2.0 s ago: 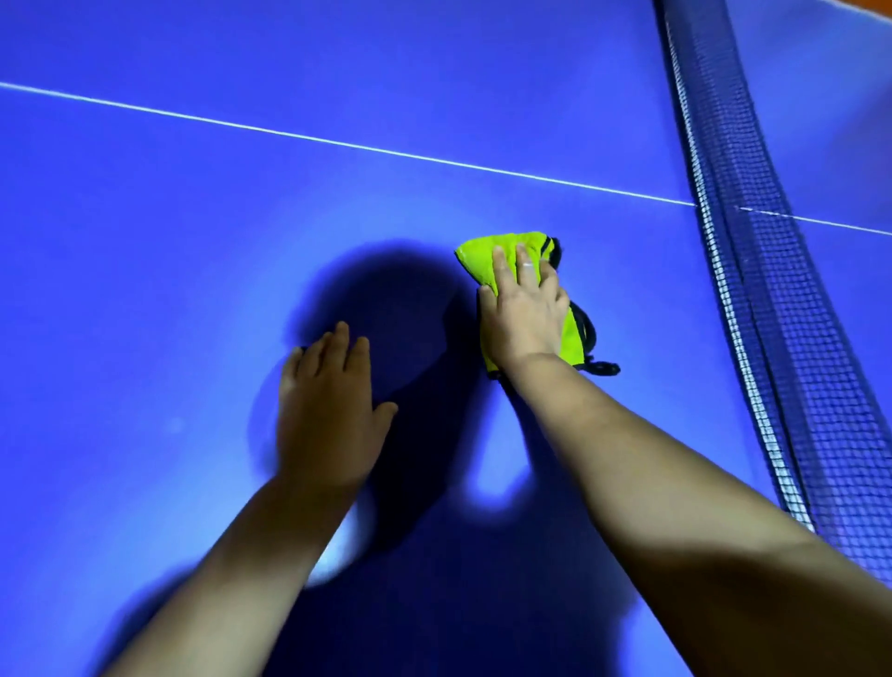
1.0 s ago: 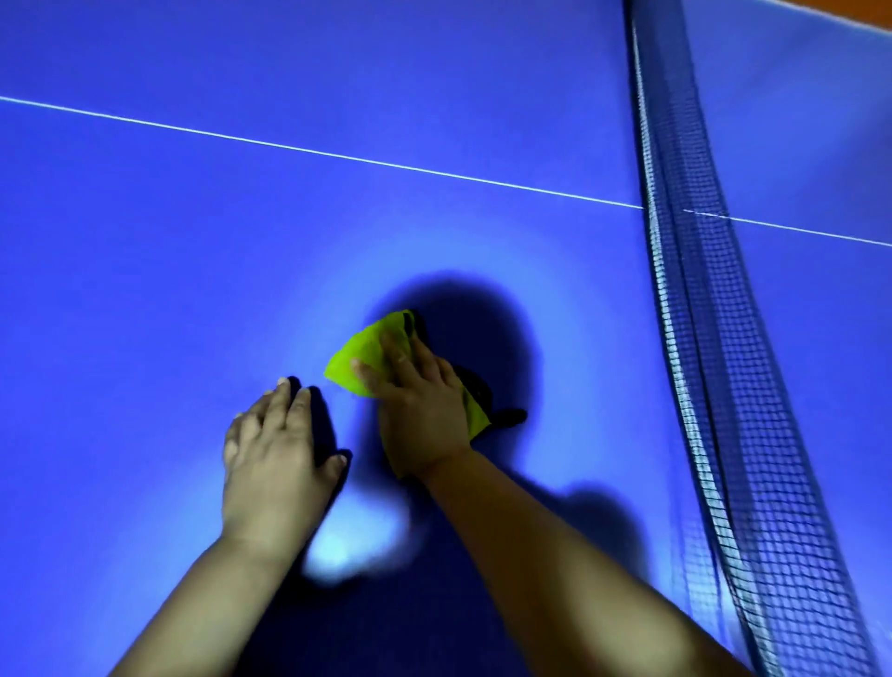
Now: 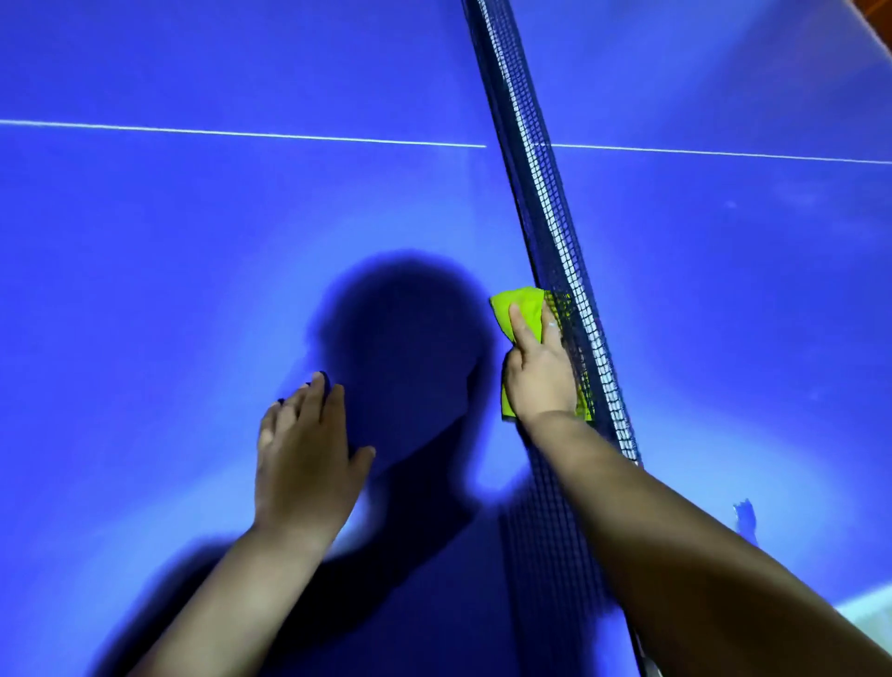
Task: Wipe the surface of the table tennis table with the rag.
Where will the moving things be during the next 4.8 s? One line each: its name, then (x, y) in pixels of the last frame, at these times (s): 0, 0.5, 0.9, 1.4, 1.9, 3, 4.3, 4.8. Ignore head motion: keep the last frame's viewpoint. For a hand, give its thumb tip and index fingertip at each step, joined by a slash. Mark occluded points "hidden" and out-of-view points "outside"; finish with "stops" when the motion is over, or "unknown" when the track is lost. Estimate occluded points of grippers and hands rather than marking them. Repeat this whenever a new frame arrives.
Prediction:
yellow-green rag with black trim: (541, 355) (315, 396) (51, 440) (48, 556) (447, 416) (293, 554) (392, 586) (560, 569)
left hand: (358, 469)/(328, 406) (79, 556)/(33, 481) outside outside (364, 571)/(330, 491) outside outside outside
right hand: (519, 348)/(514, 303) (261, 393)/(272, 351) outside outside (421, 442)/(403, 400) (243, 571)/(249, 511) (367, 613)/(338, 559) (540, 575)/(520, 520)

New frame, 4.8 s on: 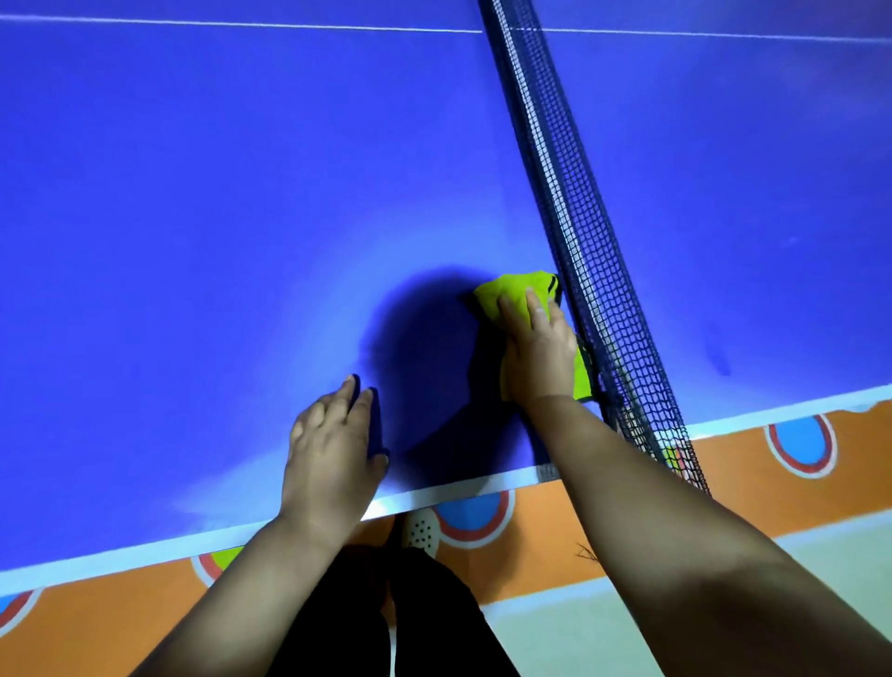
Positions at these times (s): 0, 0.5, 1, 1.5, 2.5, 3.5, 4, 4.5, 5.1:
yellow-green rag with black trim: (537, 338) (436, 401) (191, 406) (147, 501) (527, 440) (40, 552) (24, 532) outside outside
left hand: (383, 455)/(369, 386) (189, 520)/(171, 442) (2, 608)/outside (61, 593)/(17, 525) (239, 580)/(202, 495) outside outside outside outside
right hand: (519, 338)/(505, 307) (405, 391)/(415, 347) (159, 408)/(137, 357) (119, 534)/(97, 508) (494, 437)/(514, 391) outside outside/(5, 448) outside outside

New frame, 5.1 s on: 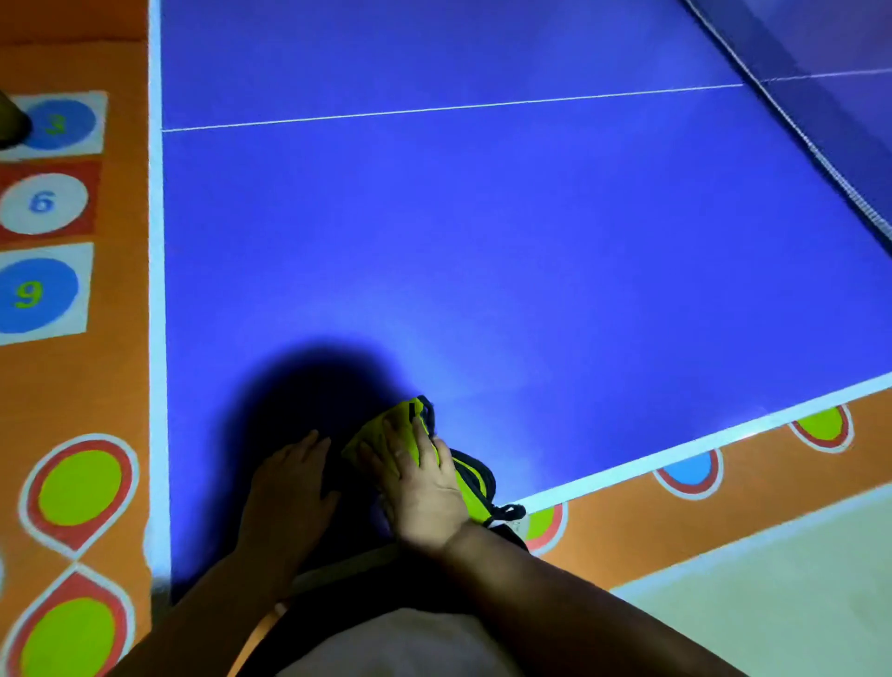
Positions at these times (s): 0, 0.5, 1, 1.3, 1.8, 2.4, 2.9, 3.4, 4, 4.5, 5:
yellow-green rag with black trim: (418, 468) (556, 399) (707, 321) (689, 319) (484, 372) (462, 358) (638, 273) (665, 249) (449, 303) (360, 323) (548, 231)
left hand: (319, 533)/(318, 463) (436, 454)/(439, 392) (528, 382)/(532, 334) (504, 390)/(503, 341) (374, 457)/(365, 406) (392, 407)/(380, 369) (534, 316)/(526, 287) (528, 296)/(516, 272) (351, 386)/(327, 345) (328, 379)/(309, 357) (481, 285)/(467, 263)
right hand: (383, 508)/(369, 461) (534, 402)/(520, 373) (687, 315)/(685, 291) (666, 310)/(672, 286) (454, 377)/(449, 354) (448, 361)/(424, 338) (623, 271)/(611, 250) (644, 244)/(646, 220) (415, 302)/(415, 281) (334, 328)/(322, 313) (530, 227)/(524, 200)

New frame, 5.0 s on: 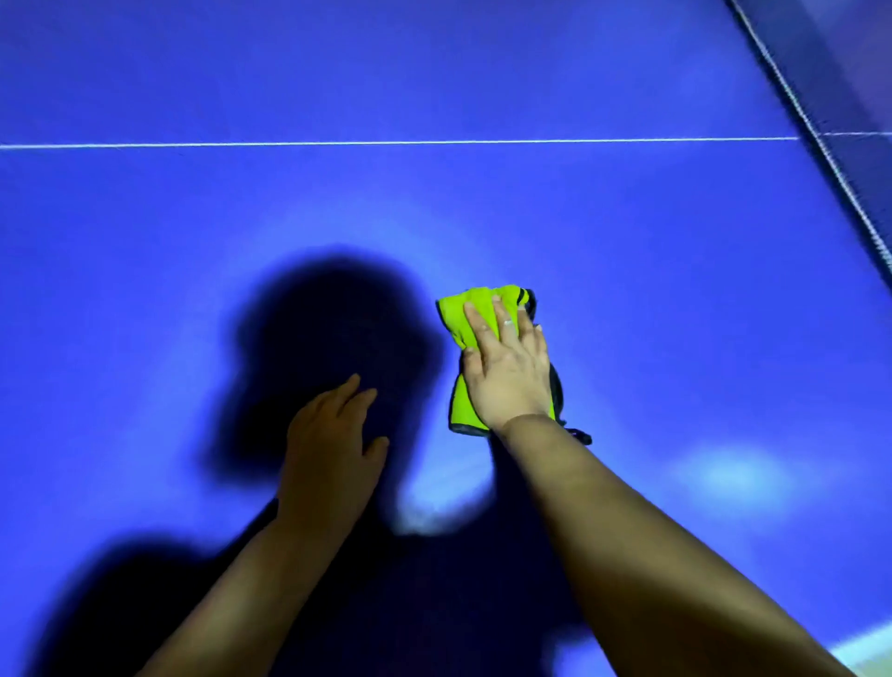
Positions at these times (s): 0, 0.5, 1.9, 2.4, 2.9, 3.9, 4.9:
yellow-green rag with black trim: (498, 359) (624, 296) (215, 330) (523, 254) (441, 246) (505, 178) (230, 175)
left hand: (376, 452)/(367, 403) (450, 360)/(450, 321) (143, 443)/(131, 405) (324, 298)/(306, 270) (255, 258)/(235, 240) (257, 261)/(227, 240) (53, 245)/(54, 225)
right hand: (472, 350)/(470, 305) (596, 283)/(608, 250) (177, 348)/(157, 318) (497, 247)/(494, 211) (412, 233)/(416, 193) (483, 166)/(488, 137) (189, 167)/(187, 126)

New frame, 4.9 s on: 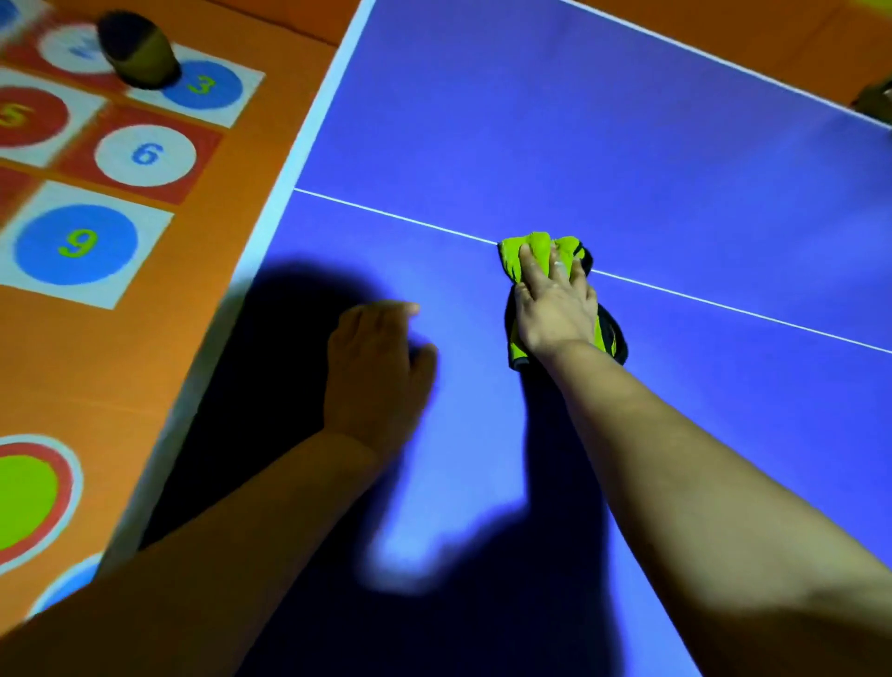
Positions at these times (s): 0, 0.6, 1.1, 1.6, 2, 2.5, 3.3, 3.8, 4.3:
yellow-green rag with black trim: (553, 300) (326, 270) (292, 430) (482, 337) (544, 394) (460, 469) outside outside (491, 531)
left hand: (424, 346)/(410, 317) (206, 367)/(181, 323) (152, 413)/(162, 368) (303, 446)/(308, 399) (214, 501)/(190, 457) (72, 637)/(79, 593) outside outside outside/(297, 630)
right hand: (520, 282)/(526, 242) (282, 260)/(272, 212) (239, 431)/(210, 392) (452, 329)/(442, 284) (512, 382)/(516, 332) (413, 446)/(436, 391) outside outside (456, 553)/(432, 470)

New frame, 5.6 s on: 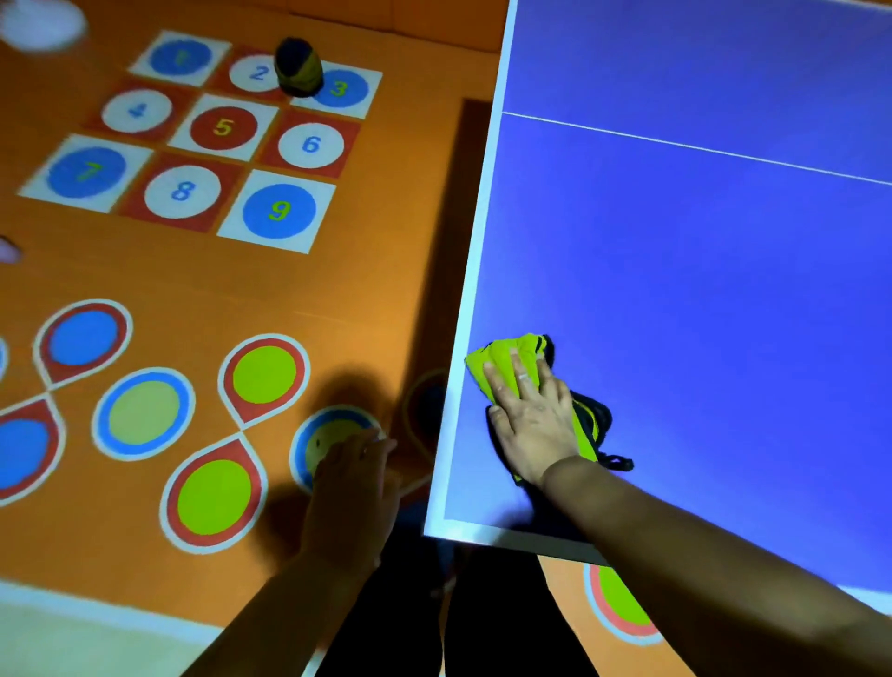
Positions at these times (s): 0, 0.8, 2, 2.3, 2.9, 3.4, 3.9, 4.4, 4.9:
yellow-green rag with black trim: (531, 405) (567, 487) (762, 456) (628, 474) (486, 505) (664, 548) outside outside (845, 498)
left hand: (390, 476)/(388, 434) (495, 472)/(485, 447) (538, 460)/(538, 429) (446, 497)/(445, 466) (402, 561)/(410, 516) (555, 533)/(561, 492) (787, 547)/(817, 509) (849, 534)/(883, 499) (751, 510)/(723, 478)
right hand: (494, 404)/(488, 363) (549, 508)/(515, 477) (723, 439)/(733, 402) (581, 458)/(593, 424) (454, 530)/(436, 488) (642, 561)/(612, 491) outside outside (854, 510)/(808, 443)

